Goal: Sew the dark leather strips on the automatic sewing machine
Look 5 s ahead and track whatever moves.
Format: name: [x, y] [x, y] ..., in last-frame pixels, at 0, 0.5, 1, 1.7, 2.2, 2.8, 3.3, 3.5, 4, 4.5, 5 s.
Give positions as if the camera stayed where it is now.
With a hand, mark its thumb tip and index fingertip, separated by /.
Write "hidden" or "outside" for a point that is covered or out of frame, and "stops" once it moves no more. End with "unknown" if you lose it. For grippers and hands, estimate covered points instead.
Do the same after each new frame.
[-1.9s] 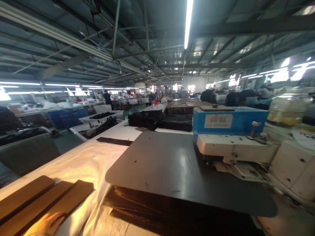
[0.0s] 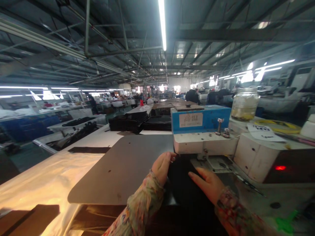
dark leather strip: [190, 203] [190, 209] [189, 213] [189, 219] [198, 218] [199, 217] [198, 214] [197, 211] [195, 206] [195, 201] [192, 196]
left hand: [169, 153]/[176, 156] [182, 170]/[181, 170] [179, 165]/[180, 170] [179, 167]/[180, 172] [181, 174]/[185, 172] [186, 176]/[184, 169] [188, 177]/[184, 168] stops
right hand: [190, 173]/[189, 179] [185, 172]/[183, 167] [186, 174]/[182, 165] [187, 179]/[179, 170] [188, 170]/[184, 167] [187, 165]/[183, 164] [186, 164]/[185, 164] stops

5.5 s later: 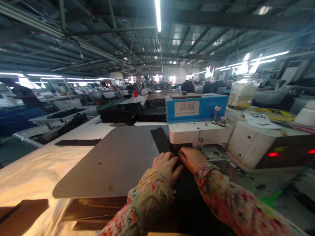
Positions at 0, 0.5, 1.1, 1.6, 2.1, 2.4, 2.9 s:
dark leather strip: [184, 178] [183, 172] [180, 162] [172, 151] [165, 145] [162, 140] [159, 136]
left hand: [182, 167]/[180, 160] [182, 167]/[180, 160] [183, 167]/[180, 160] [182, 167]/[180, 160] [183, 167]/[181, 160] [182, 167]/[180, 160] [176, 164]/[178, 158]

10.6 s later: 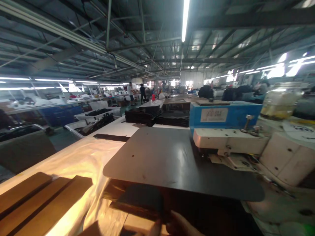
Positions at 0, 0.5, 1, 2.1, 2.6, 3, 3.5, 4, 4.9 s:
dark leather strip: hidden [248, 203] [221, 203] [216, 205] [218, 207] [219, 207] [218, 205] [217, 203] [215, 197]

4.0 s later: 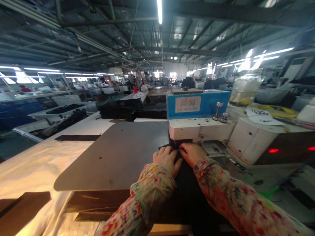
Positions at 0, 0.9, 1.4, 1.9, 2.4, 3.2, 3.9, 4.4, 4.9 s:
dark leather strip: [190, 193] [188, 188] [187, 182] [185, 176] [185, 172] [182, 164] [177, 152] [169, 145] [165, 142]

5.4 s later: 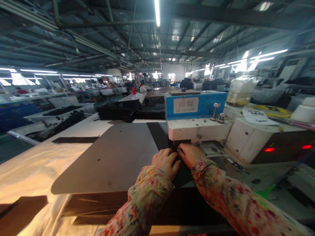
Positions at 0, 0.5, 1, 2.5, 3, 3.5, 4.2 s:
dark leather strip: [161, 140] [159, 135] [158, 132] [170, 186] [180, 201] outside outside
left hand: [180, 162]/[179, 156] [178, 160]/[178, 154] [169, 154]/[173, 151] unknown
right hand: [179, 150]/[179, 151] [179, 149]/[179, 151] [179, 149]/[179, 150] [192, 213]/[178, 212] unknown

